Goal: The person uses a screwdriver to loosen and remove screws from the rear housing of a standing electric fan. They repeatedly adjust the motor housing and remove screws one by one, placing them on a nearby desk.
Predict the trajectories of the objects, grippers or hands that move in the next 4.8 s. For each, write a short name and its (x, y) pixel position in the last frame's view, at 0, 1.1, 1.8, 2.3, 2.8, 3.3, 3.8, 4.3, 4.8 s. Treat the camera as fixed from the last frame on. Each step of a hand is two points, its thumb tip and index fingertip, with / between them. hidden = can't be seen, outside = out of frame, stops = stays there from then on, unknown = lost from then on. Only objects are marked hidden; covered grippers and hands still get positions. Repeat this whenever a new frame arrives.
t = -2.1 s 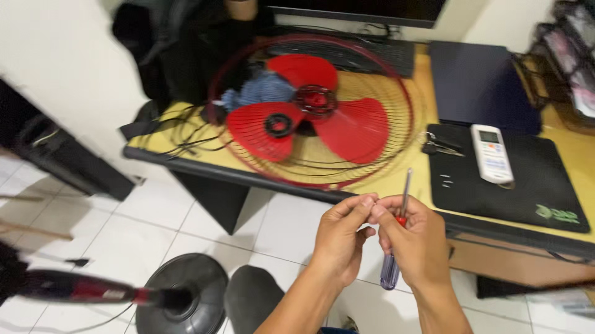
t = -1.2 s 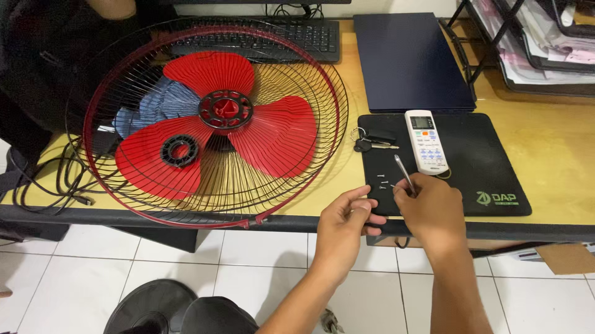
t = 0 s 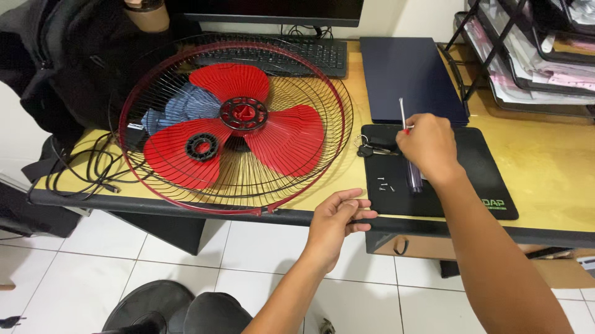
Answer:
screwdriver with red and purple handle: (409, 147) (420, 184) hidden hidden hidden hidden hidden hidden hidden
black standing fan body with motor housing: (144, 317) (144, 317) (144, 317) (144, 317) outside outside outside outside outside
left hand: (353, 201)/(362, 193) (329, 218)/(338, 209) (219, 284)/(221, 276) outside outside outside outside outside outside
right hand: (404, 133)/(409, 124) (411, 187)/(408, 177) unknown

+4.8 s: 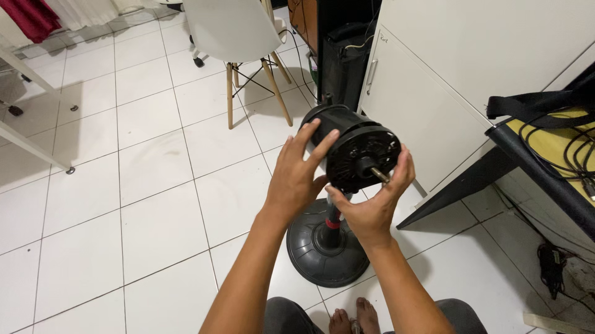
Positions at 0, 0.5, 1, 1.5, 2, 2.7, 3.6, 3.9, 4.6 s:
black standing fan body with motor housing: (335, 128) (319, 132) (323, 134) (323, 134) (331, 150) (338, 189) (356, 190) (356, 191) (346, 190)
round black vented motor cover: (363, 161) (358, 153) (362, 151) (360, 149) (373, 154) (382, 181) (409, 189) (410, 188) (399, 190)
left hand: (329, 177)/(336, 131) (296, 126)/(287, 112) (302, 128)/(307, 122) (311, 190)/(315, 174) (324, 203)/(335, 184) (348, 264)/(351, 250) (366, 240)/(371, 161) (365, 239)/(367, 161) (350, 242)/(361, 163)
right hand: (330, 187)/(408, 151) (349, 188)/(413, 148) (333, 174)/(398, 130) (346, 201)/(370, 177) (338, 205)/(344, 195) (447, 206)/(444, 182) (395, 229)/(403, 141) (394, 229)/(410, 139) (376, 237)/(403, 149)

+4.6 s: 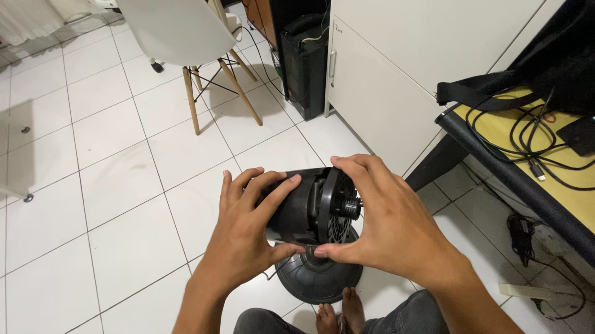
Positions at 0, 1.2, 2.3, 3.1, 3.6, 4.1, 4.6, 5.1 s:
black standing fan body with motor housing: (293, 206) (297, 202) (305, 196) (304, 199) (304, 198) (303, 201) (292, 200) (288, 199)
round black vented motor cover: (337, 204) (338, 203) (339, 185) (340, 190) (339, 195) (336, 202) (325, 201) (319, 198)
left hand: (301, 259)/(299, 179) (324, 247)/(312, 190) (329, 234)/(309, 169) (329, 237)/(313, 170) (325, 238)/(310, 184) (322, 240)/(317, 187) (318, 242)/(312, 186) (315, 241)/(307, 186)
right hand: (319, 256)/(336, 162) (336, 258)/(325, 166) (342, 234)/(334, 140) (346, 241)/(332, 146) (372, 216)/(384, 161) (334, 240)/(376, 175) (337, 241)/(352, 191) (335, 236)/(345, 183)

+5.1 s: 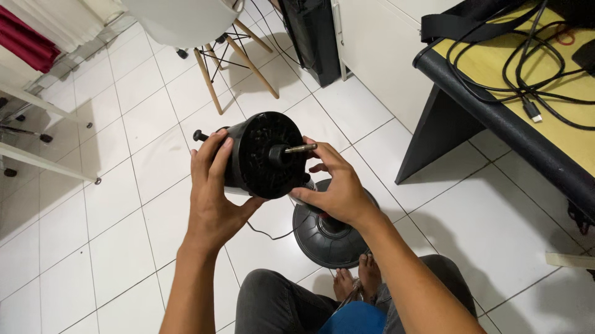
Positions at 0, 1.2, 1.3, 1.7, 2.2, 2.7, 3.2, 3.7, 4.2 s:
black standing fan body with motor housing: (234, 158) (251, 145) (257, 138) (300, 114) (328, 126) (343, 127) (342, 130) (333, 135) (337, 134)
round black vented motor cover: (272, 155) (294, 144) (297, 149) (290, 156) (283, 146) (298, 141) (291, 147) stops
left hand: (272, 199)/(236, 141) (305, 191)/(296, 180) (303, 190)/(300, 174) (295, 187)/(302, 165) (306, 183)/(313, 170) (294, 188)/(282, 142) (316, 196)/(266, 113) (318, 201)/(274, 112) (315, 191)/(276, 107)
right hand: (293, 194)/(303, 138) (296, 193)/(300, 167) (291, 193)/(304, 163) (281, 178)/(308, 158) (299, 184)/(318, 171) (348, 182)/(351, 179) (345, 167)/(376, 93) (326, 178)/(379, 100) (333, 168)/(387, 99)

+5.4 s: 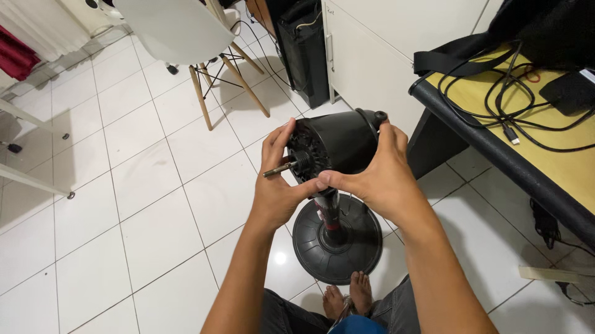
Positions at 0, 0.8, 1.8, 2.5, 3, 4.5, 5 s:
black standing fan body with motor housing: (342, 145) (345, 142) (350, 141) (347, 142) (348, 142) (336, 124) (300, 113)
left hand: (332, 187)/(293, 119) (323, 145)/(329, 119) (328, 162)/(334, 124) (330, 145)/(310, 115) (284, 120)/(299, 124) (327, 204)/(317, 188) (320, 205)/(308, 188)
right hand: (323, 179)/(385, 122) (326, 178)/(370, 120) (329, 174)/(377, 120) (326, 181)/(382, 118) (339, 183)/(383, 119) (318, 195)/(327, 179) (322, 188)/(318, 174)

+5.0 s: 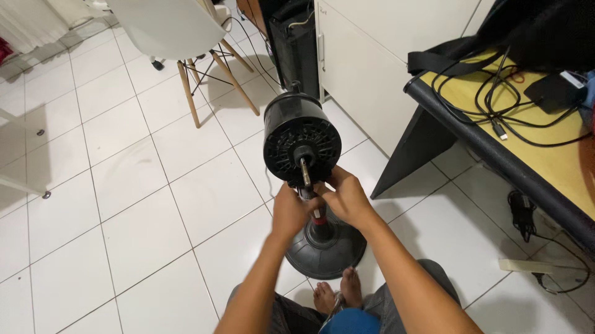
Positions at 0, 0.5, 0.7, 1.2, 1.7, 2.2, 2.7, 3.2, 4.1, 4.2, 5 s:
left hand: (316, 203)/(303, 186) (277, 184)/(256, 135) (277, 177)/(271, 136) (292, 194)/(284, 153) (295, 191)/(283, 151) (297, 193)/(280, 149) (270, 172)/(260, 125) (272, 164)/(263, 124) (263, 160)/(251, 131) (257, 166)/(244, 146) outside
right hand: (318, 185)/(314, 173) (334, 181)/(334, 123) (329, 179)/(329, 121) (324, 192)/(321, 127) (323, 192)/(320, 129) (340, 168)/(326, 119) (338, 164)/(327, 123) (336, 160)/(325, 122) (359, 157)/(352, 142) (370, 162)/(369, 152) outside

